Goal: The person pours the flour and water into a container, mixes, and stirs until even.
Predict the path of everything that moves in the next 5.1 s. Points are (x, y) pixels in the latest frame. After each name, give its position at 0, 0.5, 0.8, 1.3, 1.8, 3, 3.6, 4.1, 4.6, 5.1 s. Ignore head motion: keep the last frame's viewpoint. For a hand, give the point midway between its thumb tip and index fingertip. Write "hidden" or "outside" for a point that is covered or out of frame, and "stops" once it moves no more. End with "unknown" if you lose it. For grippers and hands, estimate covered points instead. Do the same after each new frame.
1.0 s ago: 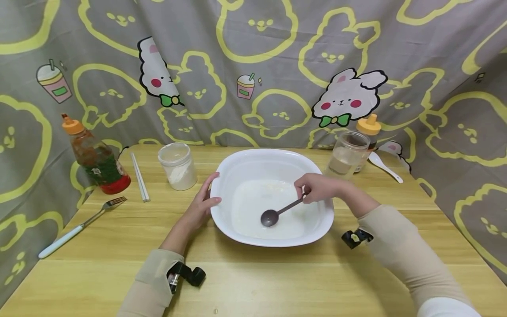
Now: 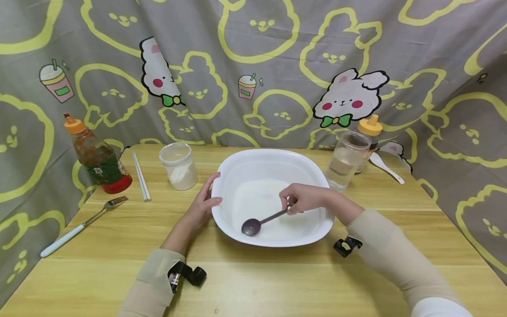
dark brown long-handled spoon: (268, 219) (297, 195) (281, 188) (272, 211) (296, 189) (302, 198) (264, 196) (293, 208) (277, 187) (284, 215)
right hand: (289, 212) (315, 191) (298, 188) (293, 206) (313, 186) (320, 192) (282, 197) (312, 201) (294, 190) (303, 207)

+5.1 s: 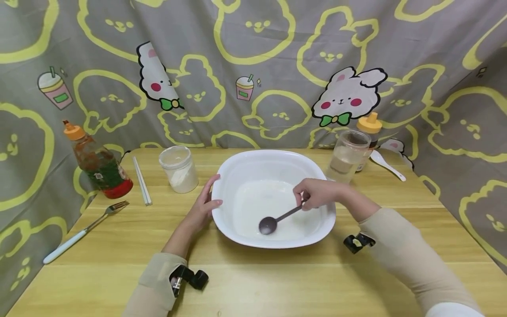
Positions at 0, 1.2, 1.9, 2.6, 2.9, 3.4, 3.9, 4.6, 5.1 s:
dark brown long-handled spoon: (284, 216) (277, 223) (286, 184) (271, 225) (300, 210) (283, 180) (261, 205) (298, 187) (265, 200)
right hand: (303, 207) (297, 214) (300, 185) (292, 218) (319, 202) (297, 182) (280, 203) (315, 186) (285, 199)

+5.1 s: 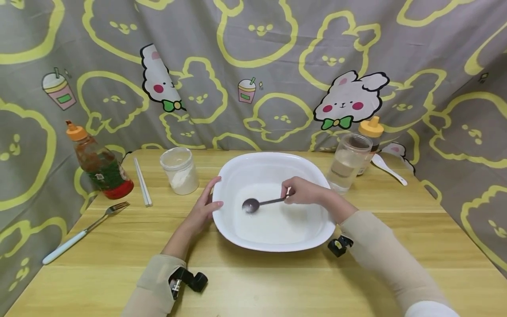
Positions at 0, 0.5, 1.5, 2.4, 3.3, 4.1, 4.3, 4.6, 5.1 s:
dark brown long-handled spoon: (266, 203) (306, 216) (260, 210) (299, 192) (292, 223) (270, 194) (262, 212) (287, 213) (281, 190)
right hand: (286, 202) (323, 206) (280, 208) (315, 190) (310, 212) (286, 196) (282, 209) (307, 206) (296, 191)

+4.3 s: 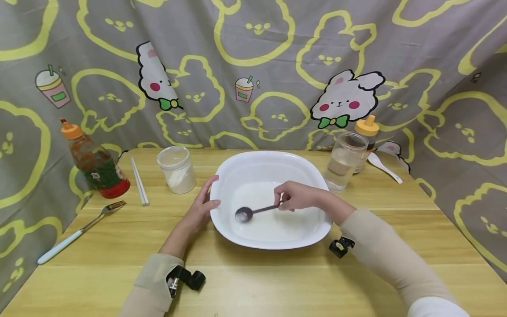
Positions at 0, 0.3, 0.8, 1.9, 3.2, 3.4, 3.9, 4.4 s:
dark brown long-handled spoon: (260, 210) (285, 211) (278, 188) (281, 184) (278, 187) (263, 191) (271, 223) (300, 193)
right hand: (280, 208) (304, 205) (293, 190) (293, 187) (293, 190) (279, 194) (290, 215) (317, 191)

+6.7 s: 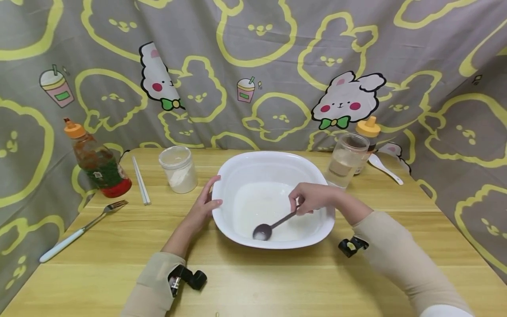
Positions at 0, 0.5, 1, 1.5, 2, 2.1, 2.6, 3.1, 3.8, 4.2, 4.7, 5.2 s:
dark brown long-handled spoon: (279, 223) (296, 195) (266, 216) (305, 205) (272, 213) (278, 218) (284, 204) (304, 214) (289, 183) (266, 207) (303, 198) (279, 181)
right hand: (298, 214) (313, 192) (287, 211) (321, 198) (294, 207) (299, 210) (305, 201) (322, 202) (305, 184) (287, 203) (320, 193) (295, 183)

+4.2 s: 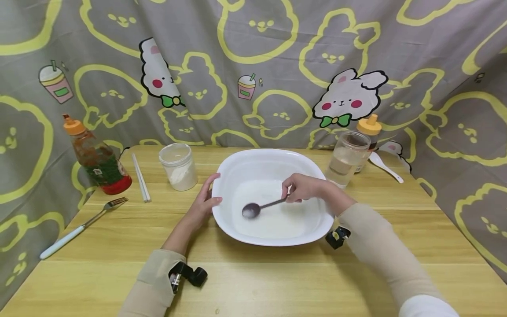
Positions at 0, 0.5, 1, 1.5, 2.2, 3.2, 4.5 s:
dark brown long-handled spoon: (267, 205) (304, 196) (280, 179) (258, 204) (300, 201) (288, 211) (298, 198)
right hand: (288, 201) (321, 191) (295, 181) (278, 203) (316, 190) (305, 204) (314, 194)

